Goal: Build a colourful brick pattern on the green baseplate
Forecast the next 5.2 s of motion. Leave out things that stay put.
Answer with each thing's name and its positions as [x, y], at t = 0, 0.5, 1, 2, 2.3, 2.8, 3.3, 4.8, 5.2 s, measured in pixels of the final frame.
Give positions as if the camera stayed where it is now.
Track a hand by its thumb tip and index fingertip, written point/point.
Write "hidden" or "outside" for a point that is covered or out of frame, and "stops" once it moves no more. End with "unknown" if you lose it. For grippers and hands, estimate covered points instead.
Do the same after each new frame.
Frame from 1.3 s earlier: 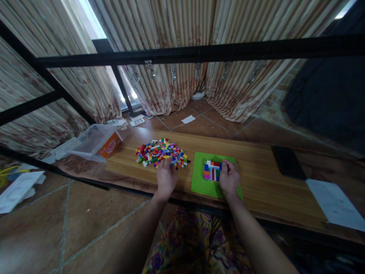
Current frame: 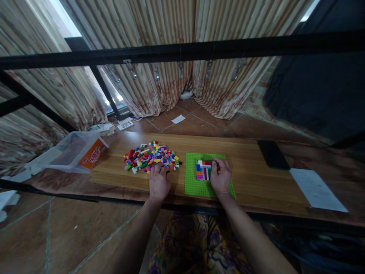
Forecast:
small black brick: [180, 163] [179, 161] [212, 169] [207, 165] [208, 164] [205, 161] [203, 162] hidden hidden
small black brick: [168, 171] [169, 175] [186, 176] hidden hidden hidden hidden hidden hidden
left hand: [167, 173]/[169, 171] [170, 175]/[172, 171] [186, 178]/[188, 175] [189, 176]/[191, 174] stops
right hand: [214, 163]/[210, 159] [181, 164]/[179, 164] [214, 170]/[210, 167] [209, 167]/[204, 163] [210, 167]/[207, 163] [207, 162]/[203, 160] [205, 165]/[201, 165] [203, 162]/[201, 163] [203, 162]/[201, 162]

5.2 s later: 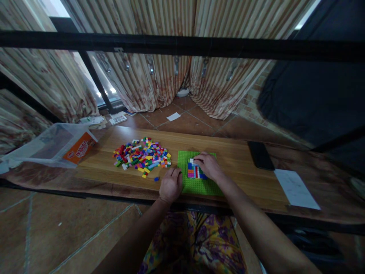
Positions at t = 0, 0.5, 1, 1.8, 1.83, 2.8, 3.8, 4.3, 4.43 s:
small black brick: hidden [193, 173] [196, 176] [189, 160] stops
left hand: [180, 175]/[183, 172] [192, 175]/[191, 173] [201, 180]/[198, 176] [188, 163]/[192, 157] [188, 163]/[192, 157] [192, 158]/[196, 153] [170, 172]/[172, 165] [156, 183]/[159, 179] [157, 181]/[160, 179]
right hand: [195, 161]/[193, 161] [197, 179]/[193, 173] [199, 182]/[194, 177] [196, 162]/[195, 159] [196, 162]/[195, 159] [212, 162]/[210, 160] [211, 165]/[208, 167] stops

